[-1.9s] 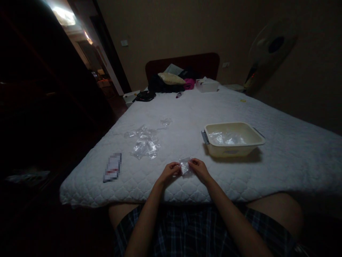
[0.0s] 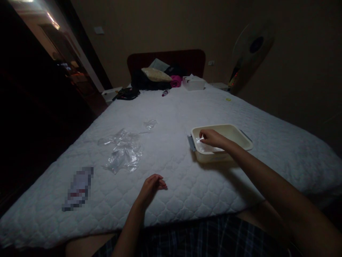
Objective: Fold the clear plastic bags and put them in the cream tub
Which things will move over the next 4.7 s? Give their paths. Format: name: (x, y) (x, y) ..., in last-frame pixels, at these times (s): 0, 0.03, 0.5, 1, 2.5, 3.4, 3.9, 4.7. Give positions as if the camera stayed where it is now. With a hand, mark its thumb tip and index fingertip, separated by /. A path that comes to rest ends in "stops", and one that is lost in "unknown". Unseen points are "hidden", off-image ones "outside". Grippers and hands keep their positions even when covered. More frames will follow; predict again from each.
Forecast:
thin clear plastic bag: hidden hidden hidden hidden (113, 161) (163, 169) (166, 169) (166, 171)
left hand: (159, 176)/(162, 179) (159, 176)/(162, 179) (158, 176)/(162, 179) (158, 176)/(162, 179) (119, 167)/(119, 165) (152, 160)/(153, 163) (159, 166)/(157, 166) (154, 164)/(152, 165)
right hand: (202, 141)/(200, 138) (203, 143)/(200, 140) (201, 149)/(199, 145) unknown

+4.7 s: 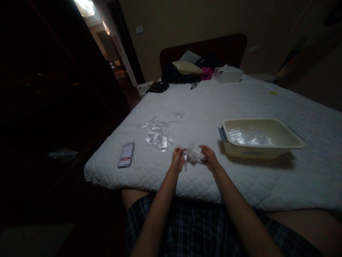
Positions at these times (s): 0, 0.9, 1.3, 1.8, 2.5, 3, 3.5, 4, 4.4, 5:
thin clear plastic bag: (193, 156) (193, 157) (191, 159) (189, 158) (206, 165) (194, 174) (196, 166) (192, 168) (192, 167) (197, 145)
left hand: (182, 148)/(181, 149) (182, 149)/(181, 149) (179, 148)/(179, 148) (177, 148)/(179, 146) (174, 148)/(180, 149) (191, 156)/(193, 158) (185, 151)/(185, 151) (182, 151)/(183, 152) (184, 152)/(184, 154) (181, 142)/(183, 144)
right hand: (201, 147)/(200, 147) (201, 149)/(200, 149) (201, 152)/(200, 153) (200, 155)/(196, 154) (211, 149)/(207, 145) (193, 153)/(189, 149) (203, 143)/(203, 139) (202, 150)/(201, 150) (203, 150)/(204, 151) (210, 134)/(210, 137)

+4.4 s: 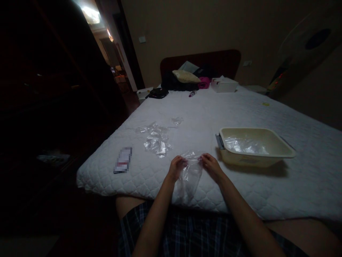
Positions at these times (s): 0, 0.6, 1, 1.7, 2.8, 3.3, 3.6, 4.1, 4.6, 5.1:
thin clear plastic bag: (190, 174) (195, 152) (194, 151) (191, 170) (190, 172) (189, 171) (187, 172) (191, 166) stops
left hand: (182, 158)/(182, 160) (180, 148)/(182, 150) (178, 143)/(180, 146) (180, 151)/(178, 159) (182, 169)/(183, 160) (175, 171)/(178, 165) (174, 172)/(176, 165) (172, 170)/(174, 170) (171, 171)/(174, 168) (169, 171)/(174, 169)
right hand: (201, 157)/(202, 158) (208, 141)/(208, 145) (211, 137)/(210, 140) (199, 151)/(198, 154) (194, 166)/(192, 154) (196, 167)/(194, 154) (192, 162)/(191, 157) (173, 184)/(172, 179) (173, 183)/(173, 182) (169, 187)/(169, 186)

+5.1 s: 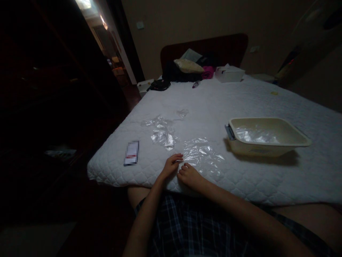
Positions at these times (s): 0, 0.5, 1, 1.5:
right hand: (180, 177)/(179, 177) (183, 165)/(182, 166) (180, 180)/(179, 180) (183, 168)/(182, 168)

